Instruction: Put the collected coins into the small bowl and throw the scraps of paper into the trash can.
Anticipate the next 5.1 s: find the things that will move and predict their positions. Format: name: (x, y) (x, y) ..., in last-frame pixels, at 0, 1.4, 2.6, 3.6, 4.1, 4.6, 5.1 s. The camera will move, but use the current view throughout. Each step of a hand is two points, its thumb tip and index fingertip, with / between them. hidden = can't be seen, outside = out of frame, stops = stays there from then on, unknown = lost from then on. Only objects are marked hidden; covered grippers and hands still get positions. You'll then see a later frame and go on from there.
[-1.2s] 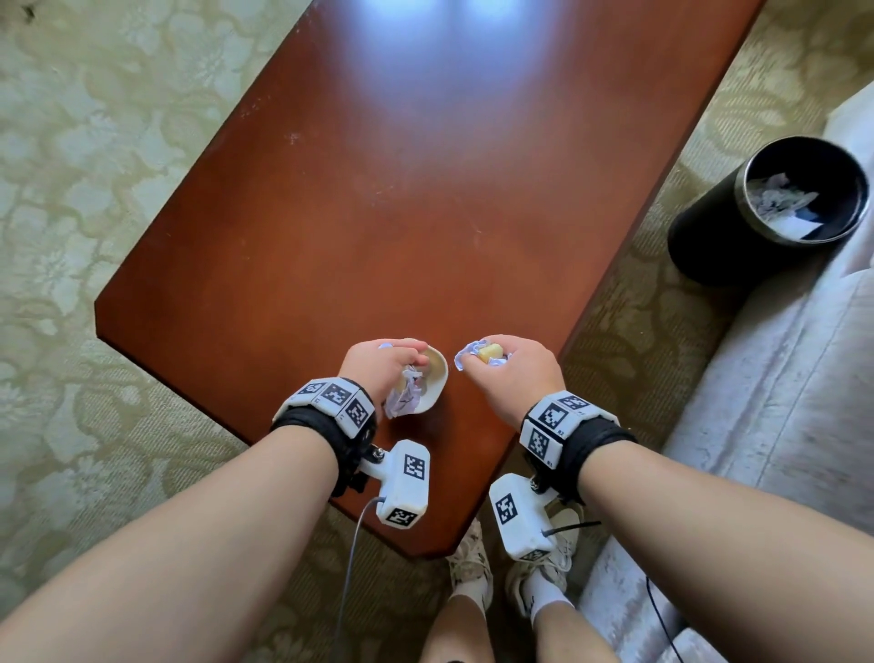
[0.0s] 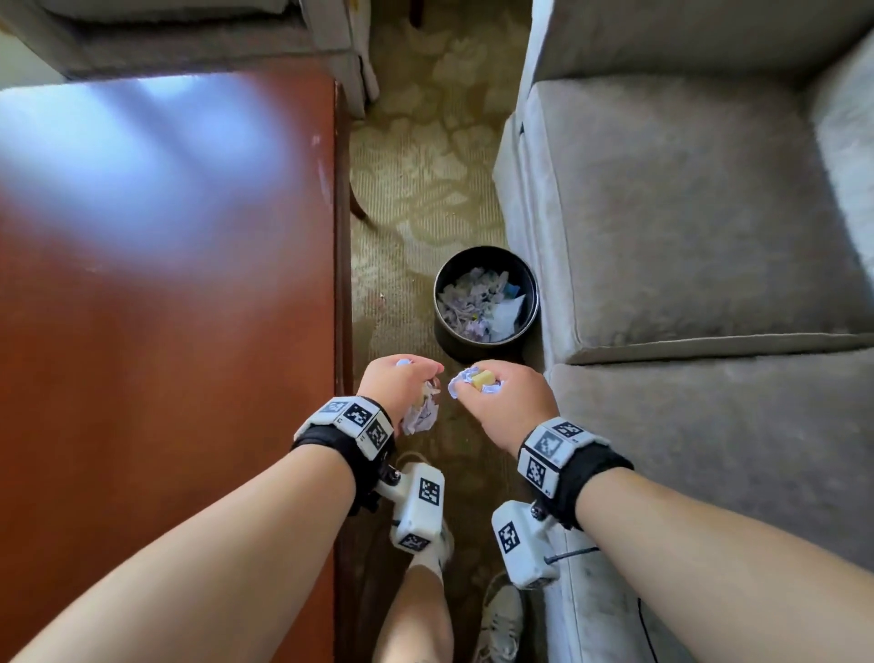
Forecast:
crumpled white paper scraps: (421, 410) (151, 486) outside (357, 363) (451, 289) (457, 297) (463, 281)
white and yellow paper scraps: (475, 380) (219, 402) outside (401, 330) (491, 286) (492, 286) (499, 280)
left hand: (435, 366)/(447, 370) (178, 433)/(182, 416) outside (347, 308)/(366, 342) (461, 255)/(456, 285) (466, 273)/(459, 294) (470, 254)/(473, 278)
right hand: (460, 381)/(467, 378) (209, 419)/(220, 417) outside (385, 339)/(394, 338) (478, 286)/(484, 290) (481, 282)/(491, 285) (489, 273)/(499, 281)

